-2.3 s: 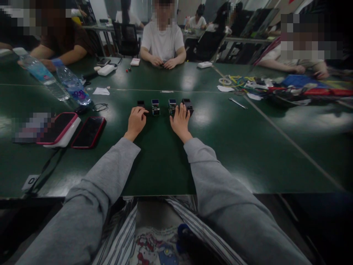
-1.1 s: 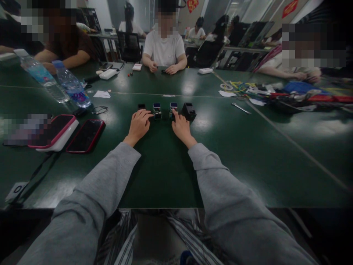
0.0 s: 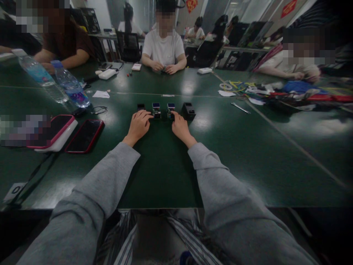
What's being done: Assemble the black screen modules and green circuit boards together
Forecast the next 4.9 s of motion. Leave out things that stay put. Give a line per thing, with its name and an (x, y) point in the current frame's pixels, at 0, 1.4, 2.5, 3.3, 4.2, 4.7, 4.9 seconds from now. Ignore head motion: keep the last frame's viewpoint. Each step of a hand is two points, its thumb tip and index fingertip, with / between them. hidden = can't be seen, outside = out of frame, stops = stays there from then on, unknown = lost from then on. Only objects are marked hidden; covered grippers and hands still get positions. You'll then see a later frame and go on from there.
black screen module: (189, 110) (189, 110) (184, 110) (182, 111) stops
left hand: (148, 120)/(154, 118) (148, 121)/(154, 118) (132, 114)/(133, 110) (139, 114)/(139, 112) stops
right hand: (176, 123)/(172, 112) (175, 123)/(172, 110) (184, 117)/(187, 108) (182, 120)/(184, 109) (182, 120)/(184, 109) stops

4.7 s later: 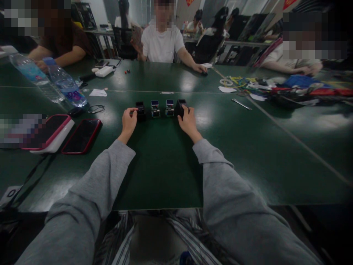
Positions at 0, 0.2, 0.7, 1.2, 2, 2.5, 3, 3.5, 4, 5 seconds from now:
right hand: (180, 117)/(183, 105) (179, 116)/(183, 106) (179, 116)/(183, 106) (180, 116)/(182, 106) (180, 116)/(187, 104) (180, 115)/(185, 108) (182, 115)/(184, 108) (180, 115)/(184, 109) (179, 113)/(183, 108) (186, 110)/(191, 108)

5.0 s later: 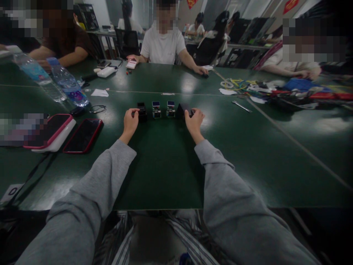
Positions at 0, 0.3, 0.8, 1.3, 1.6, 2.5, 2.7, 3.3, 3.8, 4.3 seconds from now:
green circuit board with screen: (171, 109) (171, 109) (171, 109) (171, 109) (171, 109) (171, 109) (171, 109) (173, 112) (178, 116) (175, 119)
black screen module: (181, 112) (183, 112) (184, 110) (185, 111) (187, 120) (283, 159) (308, 170) stops
right hand: (188, 111)/(192, 109) (183, 114)/(188, 109) (191, 110)/(191, 111) (186, 114)/(191, 107) (190, 126)/(193, 118) unknown

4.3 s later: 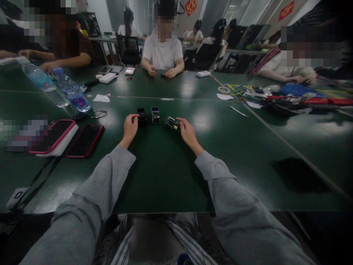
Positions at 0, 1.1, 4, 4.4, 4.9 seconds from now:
green circuit board with screen: (174, 124) (178, 121) hidden (152, 145) (153, 146)

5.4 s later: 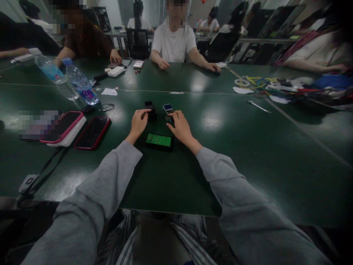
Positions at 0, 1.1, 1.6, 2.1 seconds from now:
green circuit board with screen: (169, 114) (175, 120) (228, 138) (333, 174)
right hand: (169, 124)/(168, 116) (176, 126)/(177, 115) unknown

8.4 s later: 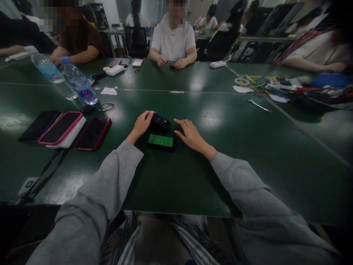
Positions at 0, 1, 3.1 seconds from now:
right hand: (176, 131)/(174, 119) (175, 133)/(168, 122) (174, 134)/(170, 122)

